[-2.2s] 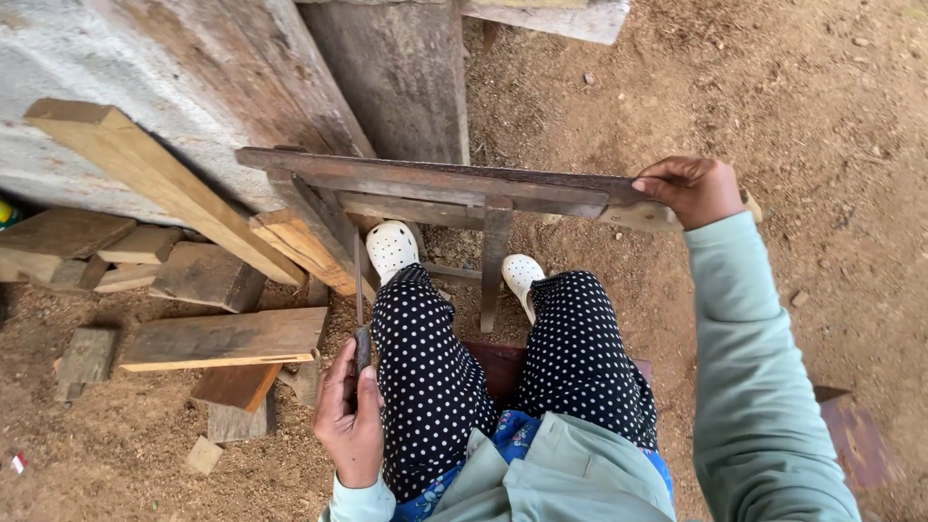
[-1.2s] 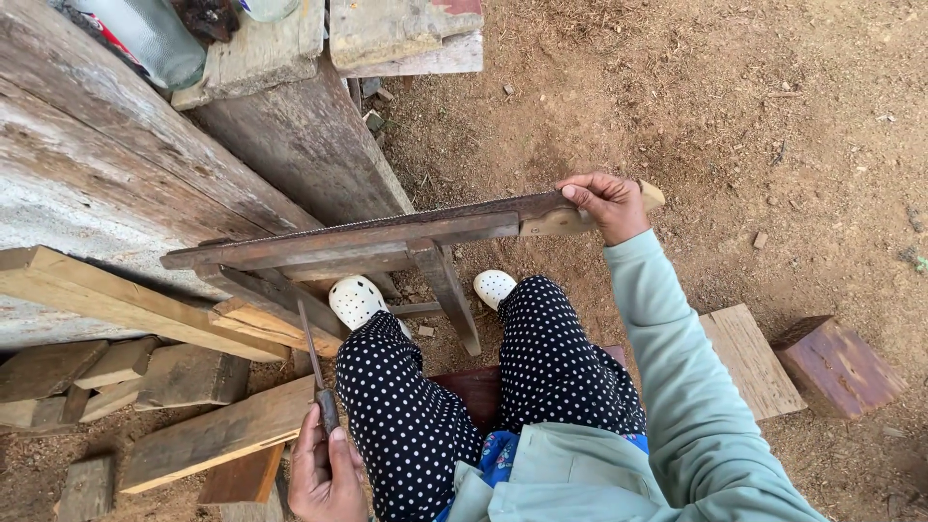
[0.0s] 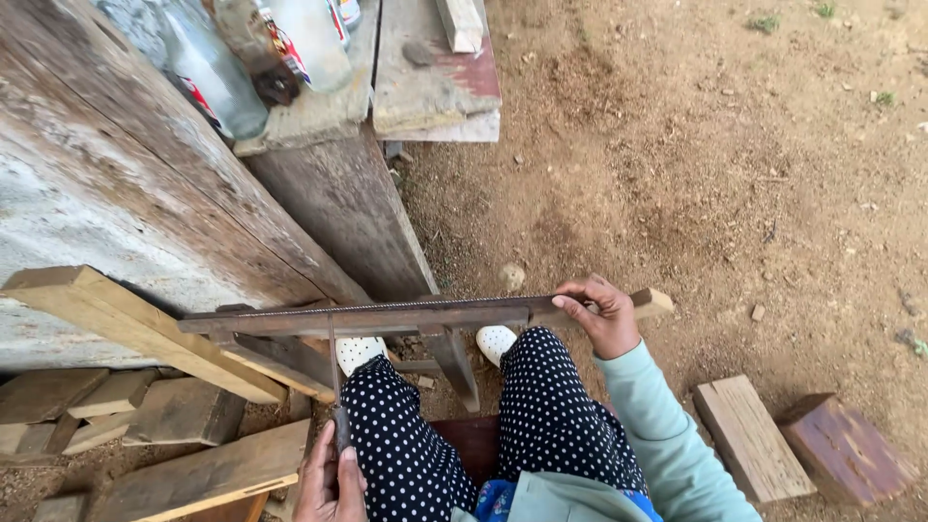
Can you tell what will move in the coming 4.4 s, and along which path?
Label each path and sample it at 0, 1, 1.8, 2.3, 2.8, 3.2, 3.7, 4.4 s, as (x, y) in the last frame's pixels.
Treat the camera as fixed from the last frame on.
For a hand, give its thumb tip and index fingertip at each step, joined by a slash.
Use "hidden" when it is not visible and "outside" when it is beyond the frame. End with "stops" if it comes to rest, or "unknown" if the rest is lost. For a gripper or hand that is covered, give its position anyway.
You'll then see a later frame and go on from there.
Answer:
hand saw clamped in a wooden vise frame: (420, 319) (414, 321) (413, 327) (427, 329) (428, 327) (433, 327) (433, 327) (345, 349)
metal file with dark handle: (336, 389) (227, 413) (260, 414) (458, 438) (453, 431) (412, 414) (375, 388) (304, 481)
left hand: (346, 456)/(324, 427) (285, 432)/(274, 426) (321, 419)/(314, 429) (438, 469)/(427, 458) (418, 469)/(420, 453) (410, 433)/(405, 441) (409, 397)/(406, 383) (345, 469)/(332, 452)
right hand: (558, 305)/(558, 293) (561, 301)/(559, 292) (582, 299)/(584, 290) (589, 300)/(589, 297) (582, 303)/(586, 296) (579, 306)/(584, 289) (493, 373)/(496, 329) (377, 382)/(380, 333)

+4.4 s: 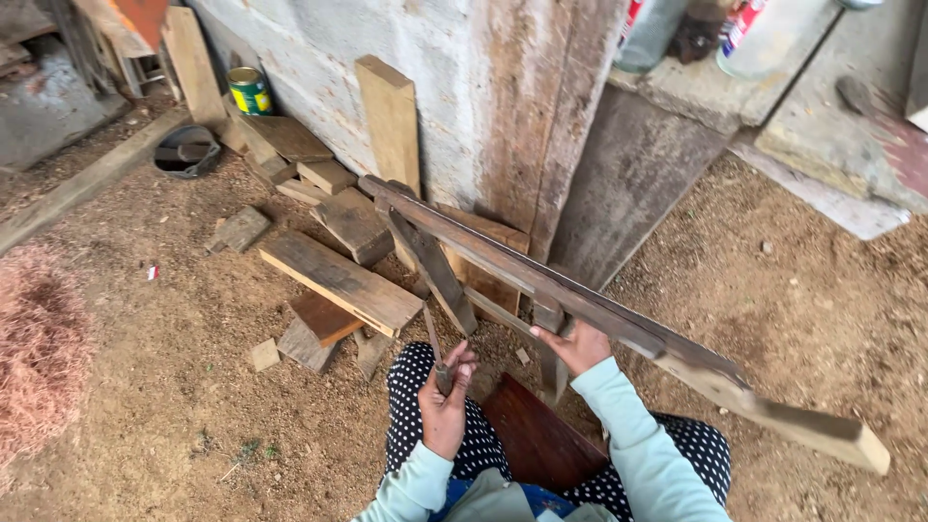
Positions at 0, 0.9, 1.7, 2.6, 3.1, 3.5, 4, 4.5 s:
hand saw clamped in a wooden vise frame: (544, 287) (431, 258) (349, 281) (304, 267) (316, 256) (323, 254) (300, 259) (297, 276)
metal file with dark handle: (435, 348) (384, 260) (282, 292) (230, 263) hidden hidden hidden hidden
left hand: (467, 369)/(466, 348) (416, 276)/(402, 273) (333, 297)/(329, 292) (300, 315)/(303, 309) (321, 272)/(325, 269) (321, 281)/(329, 278) (320, 291)/(318, 282) (315, 300)/(326, 298)
right hand: (533, 330)/(565, 297) (487, 319)/(518, 283) (446, 343)/(458, 301) (437, 368)/(446, 317) (413, 369)/(434, 323) (426, 358)/(435, 315) (410, 317)/(420, 278) (340, 336)/(346, 281)

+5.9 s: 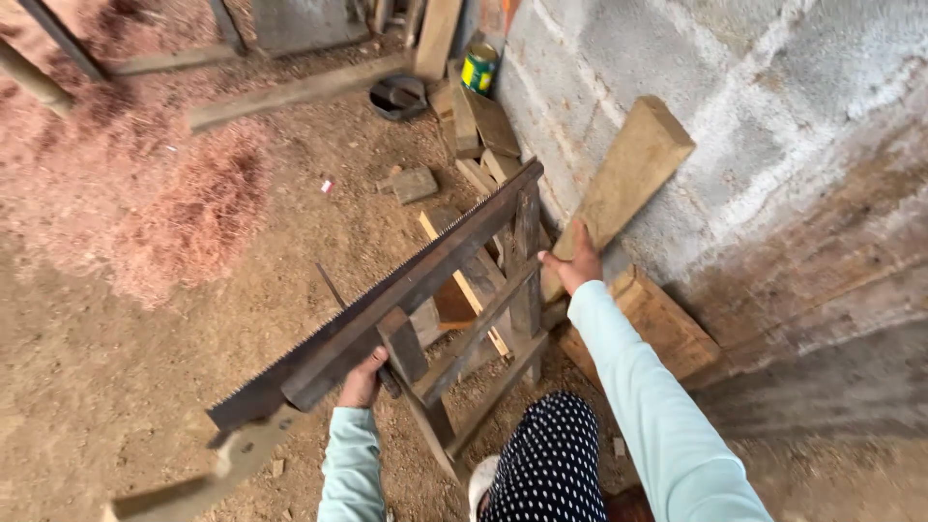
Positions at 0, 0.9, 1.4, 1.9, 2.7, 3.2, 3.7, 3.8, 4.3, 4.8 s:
hand saw clamped in a wooden vise frame: (406, 302) (470, 292) (534, 284) (530, 292) (510, 260) (539, 272) (658, 316) (662, 328) (649, 367) (649, 387)
metal file with dark handle: (341, 302) (401, 248) (460, 242) (456, 245) (440, 186) (472, 174) (555, 232) (569, 242) (632, 286) (641, 315)
left hand: (382, 347)/(398, 350) (423, 329)/(424, 347) (504, 333)/(505, 318) (502, 338)/(501, 324) (452, 273)/(457, 263) (475, 264)/(483, 256) (598, 294)/(607, 285) (607, 306)/(614, 291) (612, 343)/(616, 324) (617, 369)/(619, 352)
right hand: (542, 253)/(577, 216) (625, 265)/(649, 252) (663, 236)/(684, 223) (657, 242)/(678, 226) (715, 315)/(753, 309) (752, 385)/(798, 383) (870, 507)/outside outside outside outside

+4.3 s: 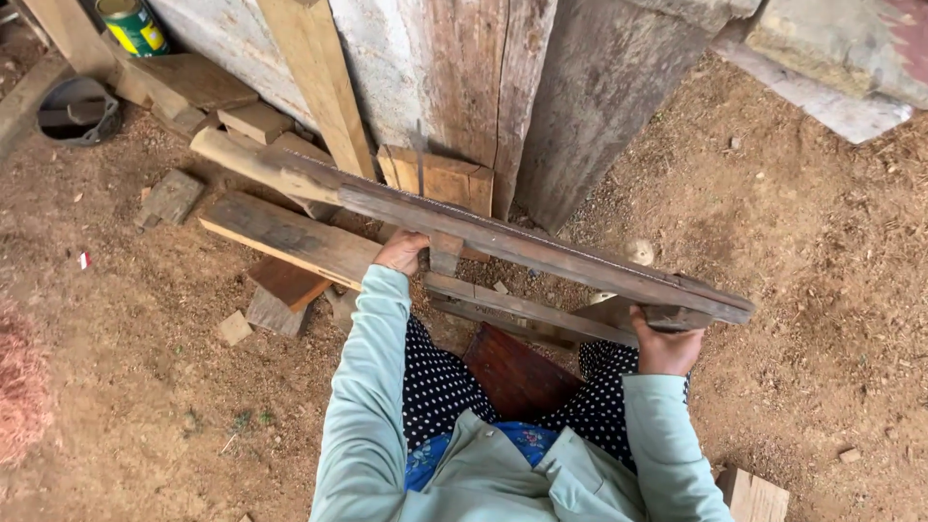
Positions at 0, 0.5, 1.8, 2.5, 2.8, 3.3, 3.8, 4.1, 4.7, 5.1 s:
hand saw clamped in a wooden vise frame: (471, 236) (481, 253) (459, 202) (479, 208) (482, 185) (500, 174) (499, 162) (499, 162) (538, 175) (542, 176)
metal file with dark handle: (420, 174) (441, 195) (386, 124) (415, 181) (412, 175) (444, 185) (446, 164) (442, 173) (560, 331) (595, 344)
left hand: (435, 236)/(436, 215) (450, 256)/(450, 238) (417, 177)/(422, 166) (428, 185)/(437, 175) (434, 185)/(438, 183) (473, 204)/(448, 206) (476, 186)/(467, 183) (468, 188)/(453, 178) (526, 383)/(535, 339) (556, 395)/(573, 353)
right hand: (630, 311)/(681, 301) (643, 329)/(678, 311) (582, 346)/(638, 316) (731, 362)/(762, 336) (627, 334)/(682, 282) (631, 329)/(679, 289) (622, 328)/(670, 294) (619, 313)/(671, 277) (684, 314)/(693, 293) (699, 306)/(696, 293)

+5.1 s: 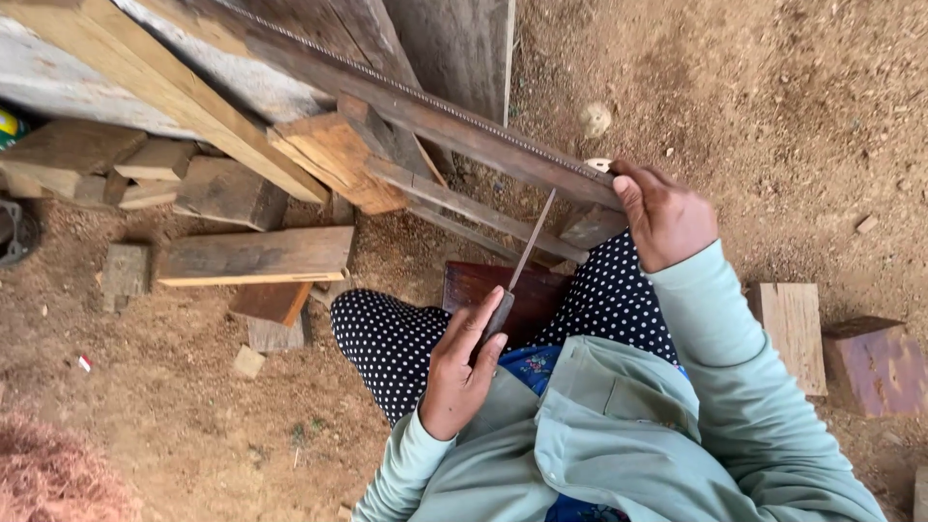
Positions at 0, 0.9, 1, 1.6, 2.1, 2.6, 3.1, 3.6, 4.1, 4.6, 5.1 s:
hand saw clamped in a wooden vise frame: (392, 109) (405, 116) (403, 117) (408, 120) (405, 124) (406, 124) (403, 121) (402, 116) (403, 114) (388, 113) (398, 117)
metal file with dark handle: (519, 268) (559, 249) (559, 249) (550, 253) (552, 251) (555, 255) (559, 239) (565, 241) (567, 235) (599, 168) (562, 239)
left hand: (501, 335)/(497, 289) (527, 320)/(525, 283) (528, 320)/(525, 283) (522, 323)/(522, 290) (521, 323)/(524, 290) (519, 323)/(529, 294) (522, 313)/(536, 282) (537, 318)/(537, 283) (537, 308)/(539, 274) (561, 252)/(564, 211) (529, 312)/(533, 280)
right hand: (617, 179)/(616, 163) (622, 179)/(617, 166) (628, 183)/(619, 168) (591, 233)/(615, 174) (570, 240)/(609, 174) (573, 239)/(608, 176) (574, 231)/(608, 168) stops

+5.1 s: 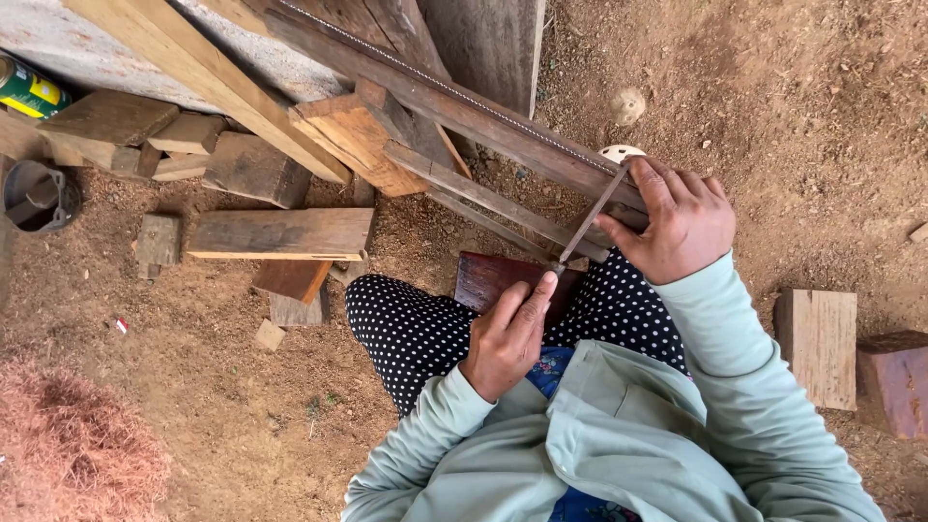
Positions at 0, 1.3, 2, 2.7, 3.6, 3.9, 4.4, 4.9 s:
metal file with dark handle: (583, 231) (569, 192) (576, 222) (576, 214) (572, 209) (571, 221) (589, 163) (568, 221)
left hand: (544, 304)/(549, 272) (534, 271)/(534, 238) (536, 296)/(543, 265) (537, 290)/(541, 258) (537, 281)/(540, 247) (535, 295)/(540, 265) (555, 244)/(561, 205) (531, 297)/(535, 266)
right hand: (599, 220)/(636, 158) (590, 209)/(629, 154) (617, 176)/(629, 167) stops

